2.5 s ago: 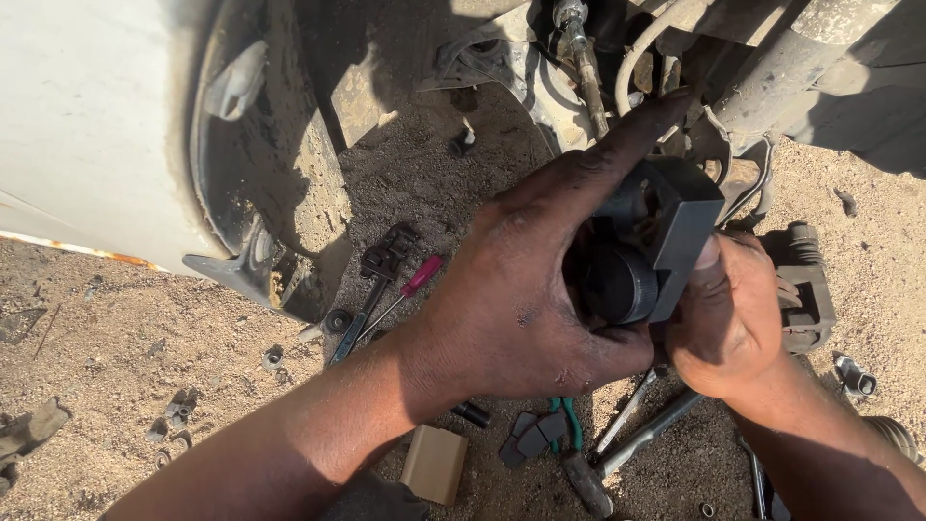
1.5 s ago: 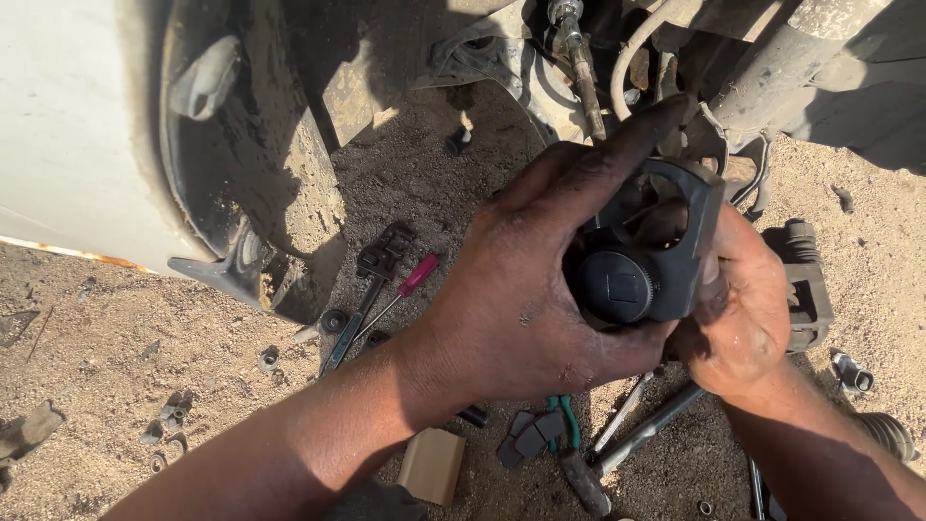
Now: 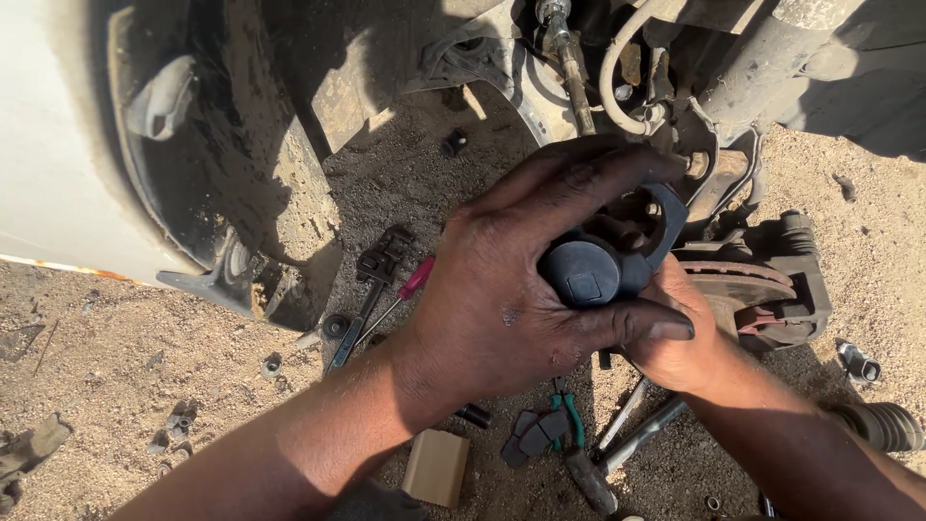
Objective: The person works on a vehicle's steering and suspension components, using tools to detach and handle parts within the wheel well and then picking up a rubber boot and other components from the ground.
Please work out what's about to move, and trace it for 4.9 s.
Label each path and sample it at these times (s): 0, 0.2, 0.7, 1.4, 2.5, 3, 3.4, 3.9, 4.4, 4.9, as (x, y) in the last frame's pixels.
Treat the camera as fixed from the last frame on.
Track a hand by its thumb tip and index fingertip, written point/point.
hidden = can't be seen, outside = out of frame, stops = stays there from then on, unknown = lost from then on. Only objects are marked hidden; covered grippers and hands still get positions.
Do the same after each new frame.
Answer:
black inner tie rod removal tool: (615, 249) (609, 250) (601, 220) (588, 212) (604, 215) (638, 212) (649, 219) (662, 220) (659, 225) (602, 221)
left hand: (658, 357)/(645, 174) (664, 354)/(653, 182) (658, 313)/(620, 143) (656, 299)/(599, 112) (643, 309)/(600, 107) (647, 317)/(619, 106) (622, 284)/(621, 120) (667, 329)/(644, 122) (666, 329)/(629, 153) (624, 305)/(606, 109)
right hand: (665, 310)/(597, 234) (660, 300)/(591, 228) (647, 259)/(583, 236) (657, 280)/(584, 234) (643, 299)/(627, 206) (638, 297)/(621, 255) (669, 304)/(647, 278) (656, 314)/(659, 243) (661, 304)/(661, 232) (662, 284)/(680, 241)

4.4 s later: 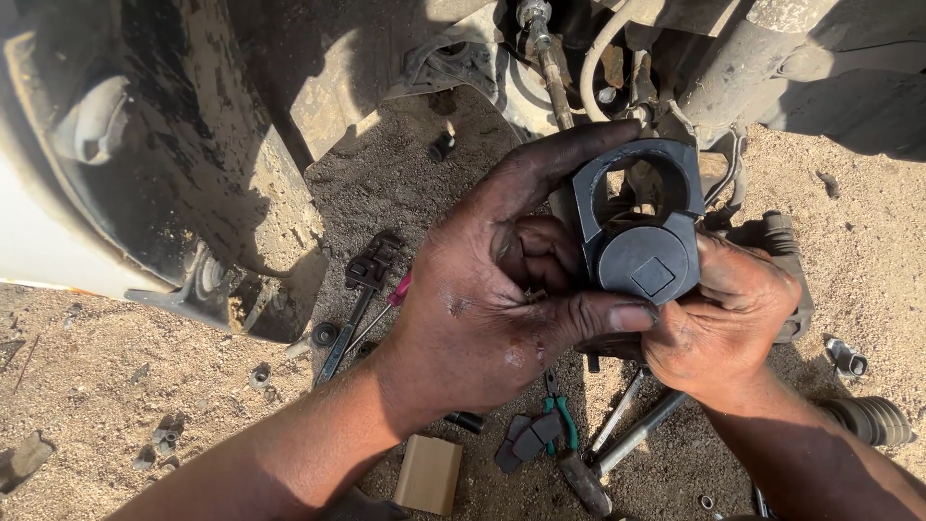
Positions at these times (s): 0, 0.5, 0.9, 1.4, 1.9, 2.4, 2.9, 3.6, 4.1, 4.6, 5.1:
black inner tie rod removal tool: (639, 221) (582, 219) (581, 235) (578, 234) (576, 228) (557, 178) (487, 190) (541, 230) (549, 220) (568, 209) (564, 217)
left hand: (644, 325)/(606, 150) (602, 302)/(582, 107) (586, 331)/(593, 126) (576, 326)/(590, 129) (566, 305)/(584, 123) (580, 248)/(533, 109) (531, 212)/(501, 144) (548, 187)/(544, 187) (542, 176)/(539, 181) (587, 249)/(567, 165) (586, 267)/(573, 146)
right hand: (645, 300)/(646, 229) (645, 281)/(662, 238) (636, 304)/(672, 263) (614, 314)/(637, 313) (597, 305)/(636, 274) (587, 281)/(588, 207) (560, 279)/(575, 213) (541, 300)/(566, 213) (545, 285)/(599, 210) (567, 272)/(624, 210) (566, 277)/(615, 203)

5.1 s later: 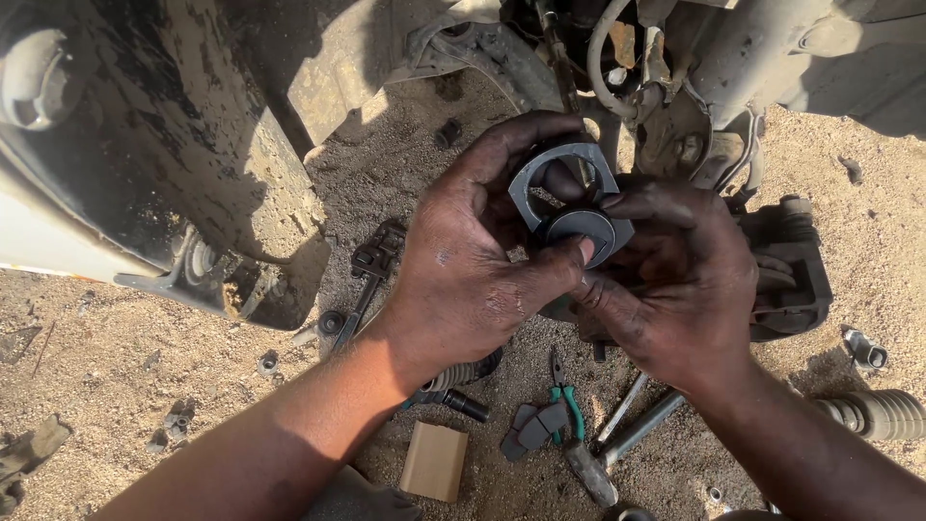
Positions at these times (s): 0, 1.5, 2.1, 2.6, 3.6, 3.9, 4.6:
black inner tie rod removal tool: (570, 203) (546, 259) (554, 252) (546, 256) (491, 135) (499, 37) (497, 234)
steel inner tie rod: (564, 78) (564, 78) (564, 78) (564, 78) (564, 78) (555, 85) (528, 104)
left hand: (593, 256)/(580, 127) (551, 207)/(564, 187) (574, 232)/(586, 216) (565, 187)/(552, 177) (479, 86)/(493, 98) outside (464, 215)/(508, 165)
right hand: (572, 266)/(624, 187) (582, 313)/(589, 244) (593, 298)/(605, 245) (598, 290)/(584, 260) (498, 198)/(510, 154) (594, 120)/(634, 107) (558, 161)/(578, 149)

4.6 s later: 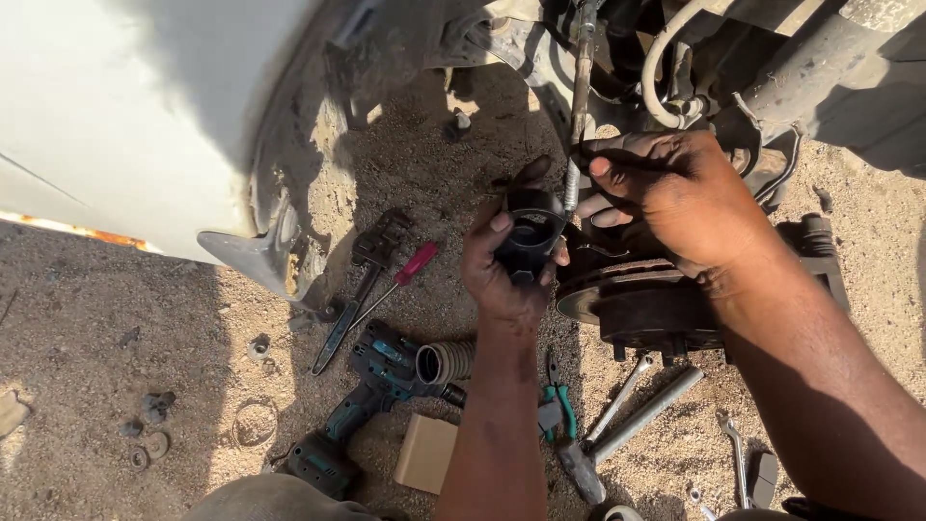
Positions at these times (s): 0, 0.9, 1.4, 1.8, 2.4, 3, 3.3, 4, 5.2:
black inner tie rod removal tool: (530, 234) (566, 92) (576, 13) (565, 10) (550, 5) (543, 30) (558, 12) stops
steel inner tie rod: (580, 110) (567, 120) (553, 105) stops
left hand: (504, 213)/(543, 167) (572, 71)/(554, 72) outside/(569, 28) (522, 17)/(518, 39) (543, 35)/(510, 42) (521, 18)/(530, 35) (545, 26)/(539, 40) (553, 21)/(558, 43) (550, 59)/(567, 62)
right hand: (600, 168)/(610, 159) (580, 179)/(571, 154) (559, 53)/(589, 80) outside/(555, 24) outside/(558, 22) outside/(549, 31) outside/(560, 17) outside/(560, 6) outside/(572, 11)

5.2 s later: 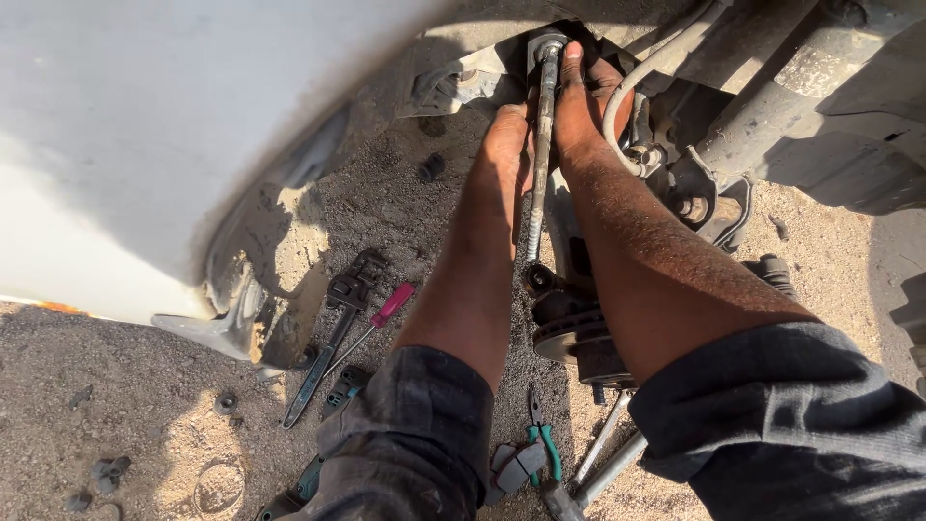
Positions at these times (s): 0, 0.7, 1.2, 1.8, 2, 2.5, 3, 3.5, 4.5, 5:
left hand: (531, 100)/(547, 103) (515, 80)/(506, 84) (518, 88)/(515, 78) (536, 106)/(532, 100) (525, 98)/(525, 92) (501, 68)/(482, 54) (502, 70)/(489, 79) (518, 27)/(502, 27) (546, 73)/(525, 44) (515, 72)/(515, 66)
right hand: (574, 45)/(556, 62) (582, 51)/(569, 60) (578, 44)/(586, 50) (586, 50)/(572, 55) (589, 48)/(572, 56) (580, 53)/(561, 68) (525, 83)/(526, 106) (530, 204)/(565, 197) (560, 257)/(600, 262) (562, 258)/(597, 257)

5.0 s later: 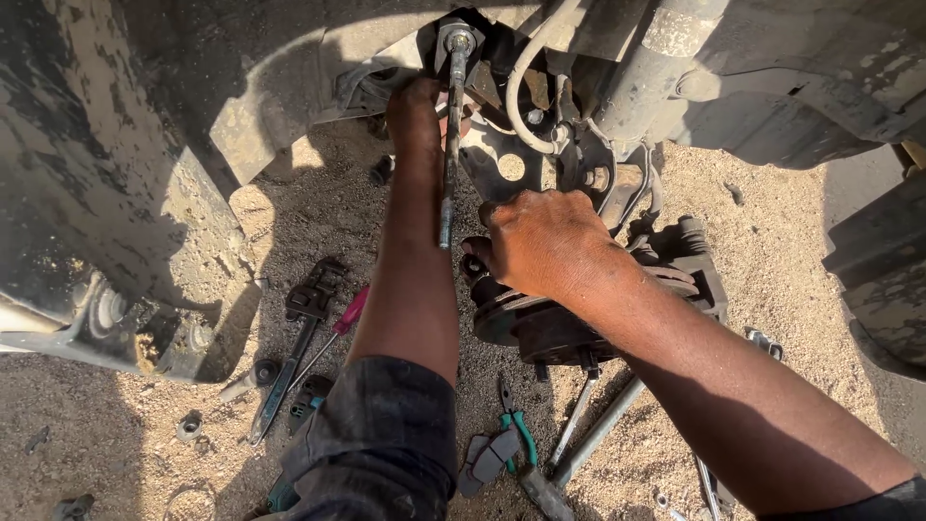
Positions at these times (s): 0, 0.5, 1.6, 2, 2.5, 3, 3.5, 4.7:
steel inner tie rod: (451, 145) (451, 145) (467, 124) stops
left hand: (427, 79)/(432, 73) (432, 89)/(451, 120) (441, 105)/(435, 102) (450, 89)/(449, 95) (476, 89)/(485, 99) (479, 76)/(494, 102) (483, 75)/(503, 90) (431, 35)/(432, 37)
right hand: (470, 248)/(515, 243) (467, 249)/(519, 230) (469, 248)/(511, 234) (478, 252)/(519, 238) (479, 253)/(513, 235) (480, 245)/(514, 231) (508, 231)/(533, 217) (455, 68)/(441, 91)

